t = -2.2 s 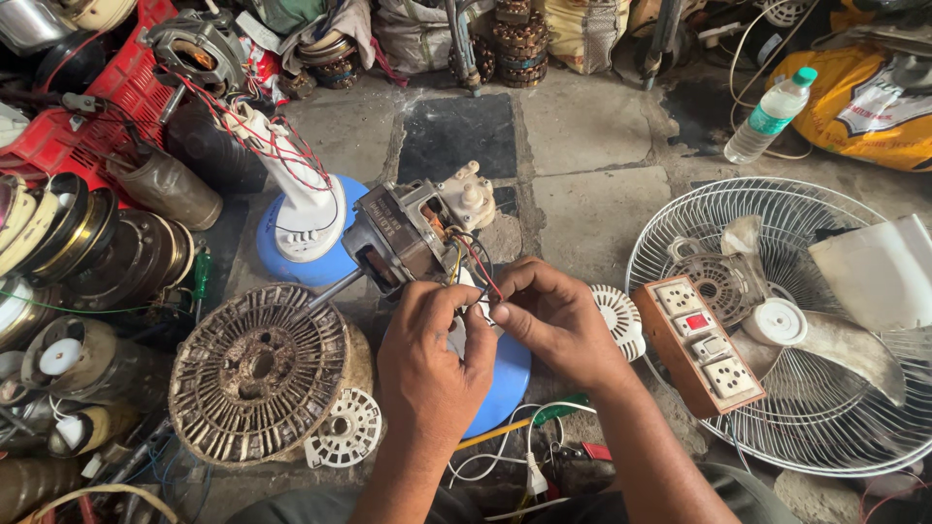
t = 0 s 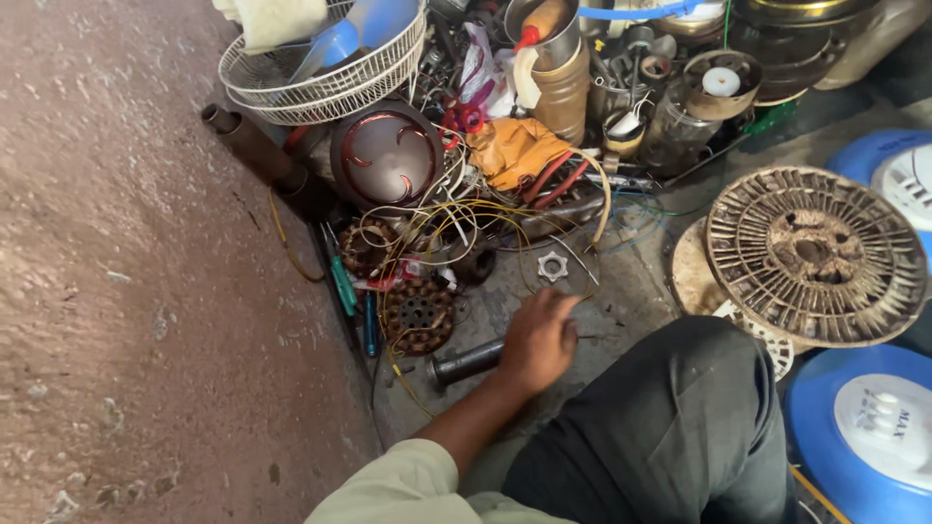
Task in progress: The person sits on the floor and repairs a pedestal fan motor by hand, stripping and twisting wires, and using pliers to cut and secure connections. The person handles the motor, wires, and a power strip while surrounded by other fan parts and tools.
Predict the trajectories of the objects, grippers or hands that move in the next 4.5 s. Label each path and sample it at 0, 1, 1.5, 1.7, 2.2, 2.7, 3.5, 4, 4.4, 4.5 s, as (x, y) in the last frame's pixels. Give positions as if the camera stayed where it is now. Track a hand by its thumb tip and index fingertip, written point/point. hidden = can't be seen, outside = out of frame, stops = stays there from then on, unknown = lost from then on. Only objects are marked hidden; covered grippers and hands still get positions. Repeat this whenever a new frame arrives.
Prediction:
black electrical tape roll: hidden hidden hidden (637, 91) (852, 242) outside outside outside outside outside
left hand: (572, 326)/(578, 296) (615, 210)/(615, 200) (633, 118)/(633, 115) (632, 120)/(631, 117) (791, 320)/(827, 282) outside outside outside outside outside

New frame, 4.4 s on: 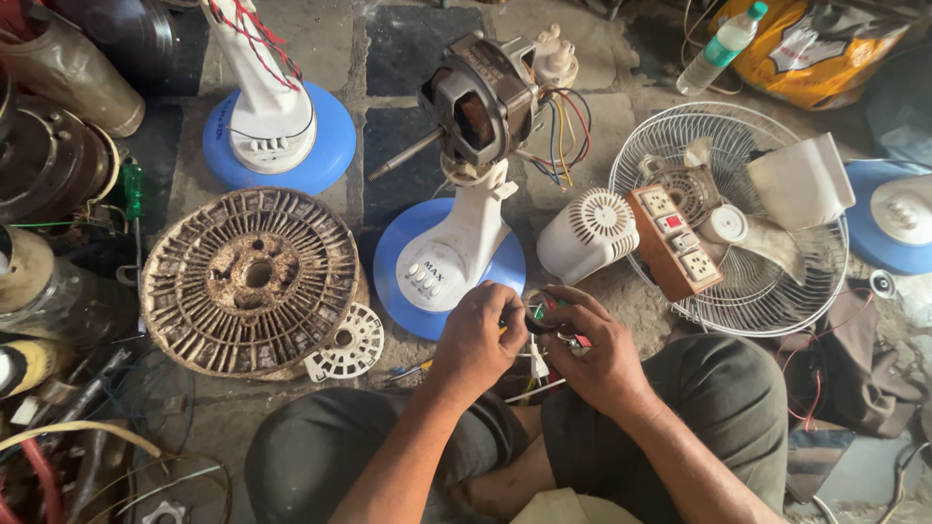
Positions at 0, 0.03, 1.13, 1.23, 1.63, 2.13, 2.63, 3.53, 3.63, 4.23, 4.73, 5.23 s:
black electrical tape roll: (540, 313) (539, 312) (526, 323) (528, 323) (517, 313) (469, 292) (518, 276) (629, 239) (636, 233) (579, 178) (576, 193) (573, 208)
bundle of coloured fan motor wires: (565, 134) (565, 134) (565, 134) (565, 134) (565, 134) (565, 134) (565, 134) (554, 125) (556, 124) (548, 119) stops
left hand: (521, 312)/(512, 304) (521, 312)/(511, 304) (491, 283)/(487, 281) (488, 282)/(484, 280) (492, 294)/(513, 322) (477, 287)/(469, 292) (496, 272)/(482, 274) (581, 177)/(563, 169) (579, 165)/(561, 160) (549, 175)/(558, 145) (552, 165)/(556, 139) (551, 176)/(558, 152)
right hand: (545, 341)/(545, 316) (546, 341)/(546, 316) (540, 346)/(543, 334) (550, 345)/(550, 343) (538, 322)/(527, 287) (484, 294)/(478, 299) (567, 375)/(537, 358) (643, 228)/(631, 234) (646, 198)/(630, 203) (583, 144)/(564, 145) (560, 172)/(546, 162) (589, 158)/(554, 169)

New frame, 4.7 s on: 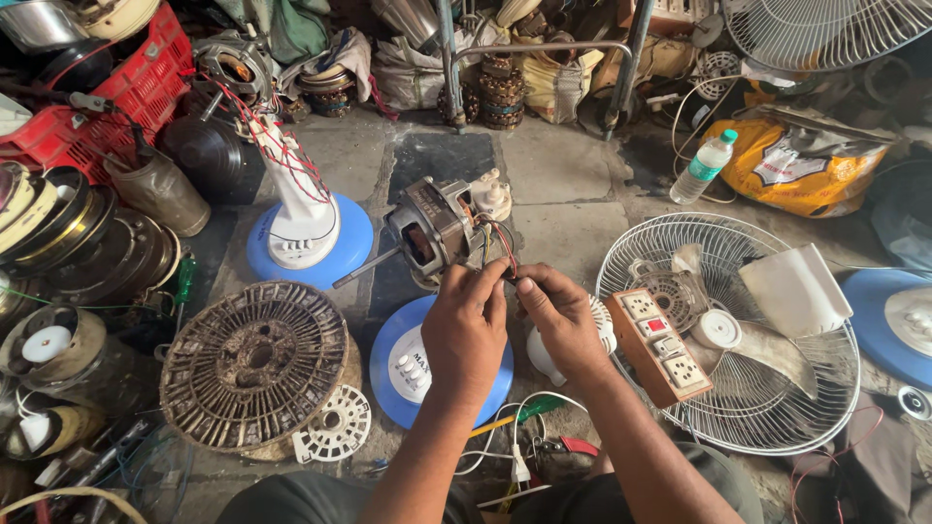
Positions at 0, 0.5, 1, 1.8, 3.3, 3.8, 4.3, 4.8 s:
black electrical tape roll: (537, 304) (533, 318) (540, 315) (552, 309) (550, 293) (581, 307) (602, 378) (598, 381)
left hand: (504, 283)/(504, 263) (506, 292)/(509, 272) (505, 291)/(503, 270) (506, 289)/(505, 278) (503, 299)/(501, 270) (515, 295)/(506, 283) (523, 296)/(507, 289) (527, 296)/(512, 293)
right hand: (521, 286)/(511, 276) (544, 275)/(516, 283) (518, 285)/(517, 279) (530, 302)/(531, 271) (518, 280)/(525, 280) (560, 301)/(554, 291) (582, 368)/(573, 364) (576, 369)/(569, 363)

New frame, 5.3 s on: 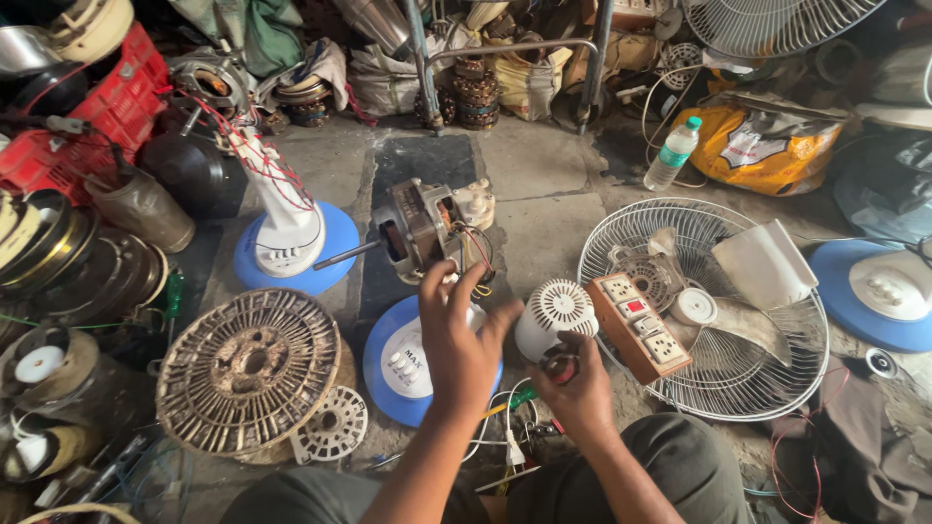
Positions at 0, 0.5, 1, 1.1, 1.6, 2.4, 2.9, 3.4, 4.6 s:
black electrical tape roll: (561, 367) (511, 421) (495, 432) (511, 435) (517, 433) (527, 429) (528, 362) (502, 299) hidden
left hand: (514, 308)/(478, 281) (493, 425)/(480, 402) (465, 397)/(461, 401) (461, 390)/(472, 407) (469, 409)/(465, 413) (494, 435)/(492, 352) (481, 316)/(453, 290) (462, 298)/(454, 275) (459, 293)/(459, 284)
right hand: (531, 372)/(562, 333) (498, 449)/(506, 401) (503, 435)/(509, 437) (513, 417)/(512, 423) (474, 419)/(474, 422) (501, 445)/(507, 427) (531, 342)/(520, 348) (503, 273)/(489, 262) (494, 277)/(486, 266)

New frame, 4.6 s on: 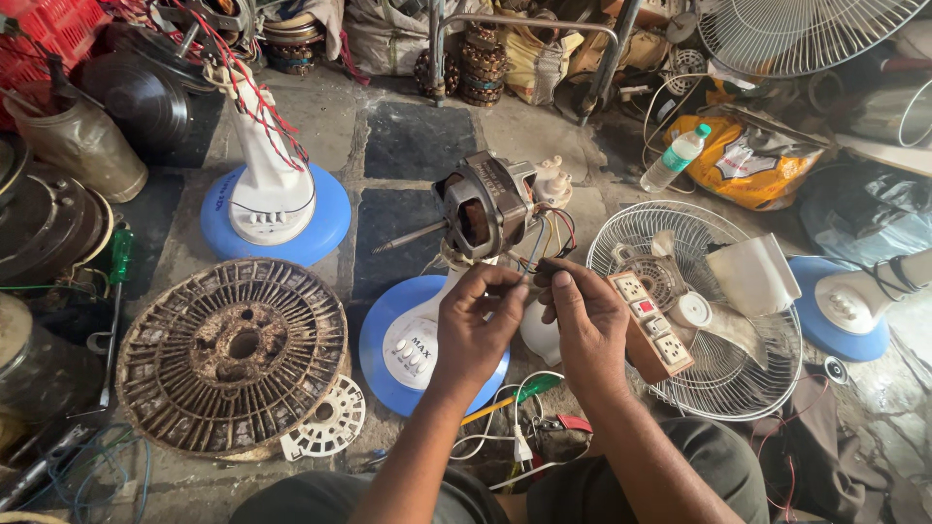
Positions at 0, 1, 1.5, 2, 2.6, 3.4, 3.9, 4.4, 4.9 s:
black electrical tape roll: hidden hidden hidden hidden (548, 332) (553, 322) (556, 315) (580, 300) hidden
left hand: (521, 291)/(521, 281) (532, 290)/(534, 279) (527, 290)/(521, 279) (522, 281)/(521, 249) (535, 302)/(540, 276) (526, 289)/(515, 281) (525, 293)/(523, 274) stops
right hand: (559, 277)/(545, 264) (561, 277)/(546, 265) (554, 279)/(542, 267) (542, 291)/(537, 279) (559, 292)/(547, 283) (539, 272)/(537, 280) (562, 274)/(553, 276) (546, 287)/(545, 279) (544, 284)/(539, 286)

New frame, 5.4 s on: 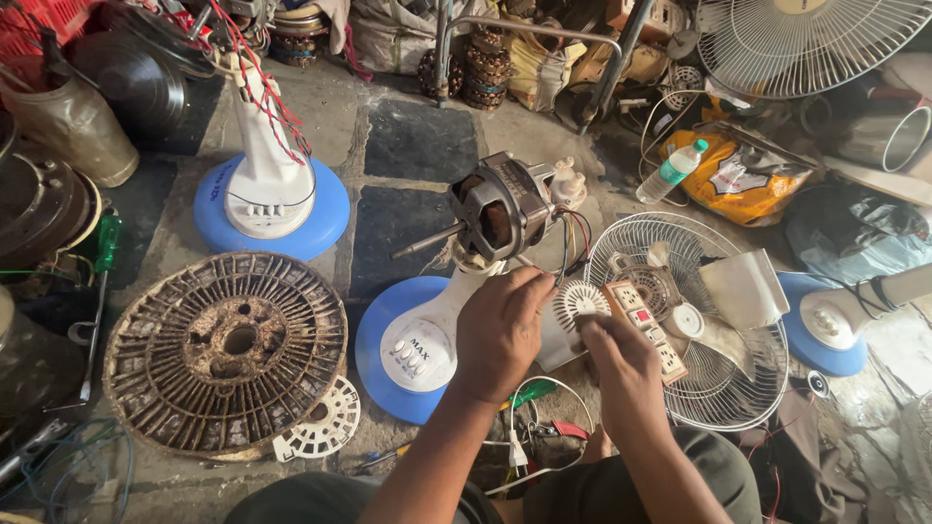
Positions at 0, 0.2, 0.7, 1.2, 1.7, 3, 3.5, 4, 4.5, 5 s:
black electrical tape roll: hidden hidden hidden hidden hidden (538, 431) (529, 435) (596, 321) (585, 285) (579, 284)
bundle of coloured fan motor wires: (574, 242) (573, 235) (545, 235) (525, 235) (534, 239) (539, 234) (539, 234) (536, 237) (539, 223) (541, 222)
left hand: (544, 295)/(548, 275) (553, 280)/(552, 267) (565, 281)/(553, 281) (549, 271)/(532, 277) (536, 262)/(534, 257) (549, 430)/(525, 412) (517, 407)/(500, 413) (554, 267)/(548, 255) (552, 272)/(557, 245) (555, 266)/(545, 265)
right hand: (593, 331)/(579, 327) (611, 377)/(597, 370) (593, 384)/(582, 375) (592, 383)/(579, 375) (590, 383)/(578, 376) (536, 457)/(534, 429) (526, 460)/(531, 444) (616, 337)/(584, 318) (591, 305)/(571, 281) (585, 305)/(570, 280)

